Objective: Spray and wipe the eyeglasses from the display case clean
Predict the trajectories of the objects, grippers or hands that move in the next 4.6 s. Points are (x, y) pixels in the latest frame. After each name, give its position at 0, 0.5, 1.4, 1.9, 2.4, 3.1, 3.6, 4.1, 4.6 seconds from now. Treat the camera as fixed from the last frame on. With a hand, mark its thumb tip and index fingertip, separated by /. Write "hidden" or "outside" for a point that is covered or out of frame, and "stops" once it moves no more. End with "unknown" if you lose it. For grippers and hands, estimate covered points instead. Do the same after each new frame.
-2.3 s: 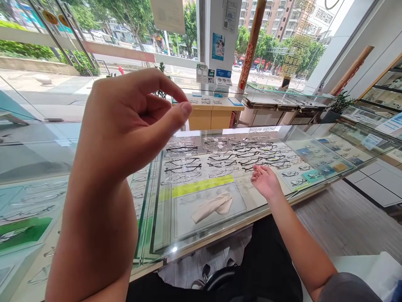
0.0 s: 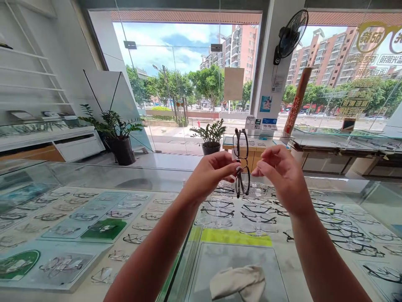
black-framed eyeglasses: (242, 163) (246, 165) (257, 163) (251, 166) (257, 162) (249, 165) (271, 144) (273, 148) (272, 150)
left hand: (244, 167)/(238, 165) (248, 169)/(239, 171) (305, 248)/(327, 246) unknown
right hand: (258, 162)/(263, 160) (248, 168)/(248, 168) (258, 164)/(261, 167) (254, 164)/(256, 168) (260, 164)/(262, 166) (253, 168)/(255, 170) (275, 149)/(277, 149) (274, 150)/(277, 150) (272, 150)/(273, 152)

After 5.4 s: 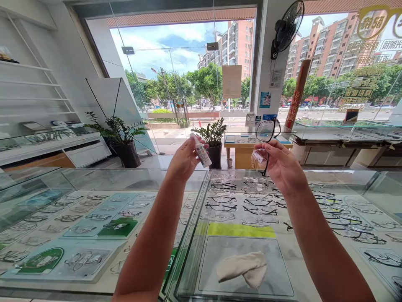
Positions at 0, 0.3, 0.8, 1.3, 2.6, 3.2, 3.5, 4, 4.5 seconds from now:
black-framed eyeglasses: (264, 145) (263, 145) (244, 158) (237, 162) (251, 155) (230, 169) (229, 169) (238, 164) (244, 160)
small spray bottle: (202, 153) (213, 159) (211, 156) (219, 160) (224, 164) hidden hidden hidden hidden
left hand: (197, 135)/(200, 140) (219, 154)/(219, 148) (207, 137)/(218, 159) (224, 145)/(227, 164) (219, 141)/(230, 164) (220, 146)/(218, 162) (218, 148)/(216, 162) (213, 141)/(215, 160) (207, 150)/(204, 166)
right hand: (265, 145)/(267, 147) (264, 146)/(265, 148) (243, 157)/(246, 159) (235, 162)/(237, 164) (251, 149)/(250, 153) (231, 163)/(230, 165) (231, 163)/(229, 165) (238, 158)/(239, 161) (246, 152)/(247, 156)

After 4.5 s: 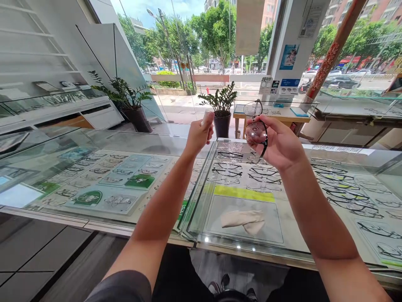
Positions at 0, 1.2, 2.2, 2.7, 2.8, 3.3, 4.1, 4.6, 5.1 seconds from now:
black-framed eyeglasses: (255, 123) (263, 117) stops
beige cleaning cloth: (243, 221) (243, 221) (243, 221) (243, 221) (245, 220) (248, 205) (247, 197) (246, 194) (235, 186)
left hand: (213, 112)/(209, 131) (193, 136)/(188, 132) (230, 232)/(223, 215) (225, 237)/(220, 218) (224, 238)/(219, 219) (237, 201)/(238, 195) (248, 187)/(253, 182) (248, 183)/(245, 184) (246, 177)/(243, 177)
right hand: (258, 113)/(259, 119) (269, 105)/(268, 115) (266, 106)/(263, 114) (265, 107)/(264, 114) (265, 107)/(265, 115) (265, 105)/(264, 115) (267, 110)/(264, 116) stops

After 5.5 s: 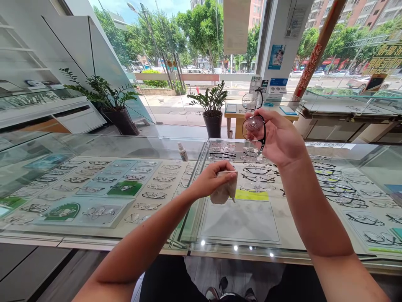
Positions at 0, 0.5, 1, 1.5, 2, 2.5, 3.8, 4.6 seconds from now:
black-framed eyeglasses: (254, 116) (260, 113) (238, 125) (235, 127) (231, 130) (231, 129) (231, 131) (231, 133)
beige cleaning cloth: (224, 189) (228, 157) (216, 136) (223, 127) (223, 123) (224, 121) (230, 123) (230, 123)
left hand: (237, 175)/(231, 177) (232, 130)/(223, 134) (214, 108)/(209, 117) (217, 107)/(212, 117) (217, 105)/(216, 117) (225, 111)/(221, 115) (228, 119)/(232, 119) (233, 121)/(230, 125)
right hand: (257, 109)/(257, 114) (266, 102)/(262, 112) (240, 120)/(235, 126) (238, 121)/(234, 127) (233, 123)/(230, 131) (231, 124)/(229, 129) (229, 129)/(227, 132) (230, 132)/(230, 127)

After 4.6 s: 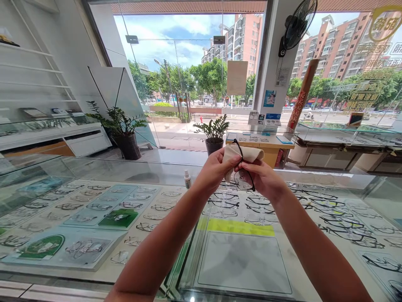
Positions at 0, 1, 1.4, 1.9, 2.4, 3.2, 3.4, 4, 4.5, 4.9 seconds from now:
black-framed eyeglasses: (241, 165) (244, 166) (239, 168) (249, 168) (248, 171) (249, 168) (243, 169) (254, 153) (255, 151) (250, 153)
beige cleaning cloth: (239, 156) (238, 158) (237, 159) (240, 160) (240, 163) (242, 160) (244, 161) (239, 158) (246, 169) (244, 173)
left hand: (244, 157)/(239, 158) (237, 157)/(238, 159) (242, 152)/(236, 156) (243, 164)/(243, 159) (237, 153)/(239, 163) (244, 165)/(245, 158) (242, 154)/(238, 159) (231, 145)/(239, 153) (241, 152)/(251, 167) (247, 156)/(252, 168)
right hand: (240, 165)/(239, 160) (242, 164)/(241, 163) (238, 168)/(237, 164) (248, 166)/(248, 166) (247, 171)/(247, 169) (249, 166)/(248, 168) (241, 172)/(242, 168) (258, 151)/(257, 152) (259, 148)/(258, 152) (252, 153)/(253, 156)

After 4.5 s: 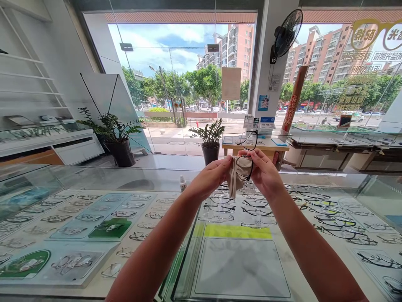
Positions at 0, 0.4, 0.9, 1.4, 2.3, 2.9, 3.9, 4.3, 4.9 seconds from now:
black-framed eyeglasses: (247, 154) (242, 157) (241, 157) (243, 157) (243, 157) (242, 157) (243, 155) (246, 158) (256, 162)
beige cleaning cloth: (239, 173) (237, 177) (238, 176) (241, 172) (240, 175) (245, 178) (240, 174) (244, 178) (243, 185)
left hand: (234, 156)/(244, 171) (239, 160)/(245, 171) (246, 164)/(242, 175) (251, 176)/(250, 168) (251, 169)/(244, 178) (242, 163)/(233, 179) (245, 165)/(237, 174) (245, 164)/(232, 179) (252, 180)/(240, 186)
right hand: (251, 151)/(251, 155) (244, 157)/(246, 160) (242, 159)/(245, 160) (247, 155)/(247, 160) (246, 157)/(247, 164) (259, 149)/(247, 159) (242, 176)/(241, 177) (245, 179)/(241, 175) (242, 178)/(245, 175)

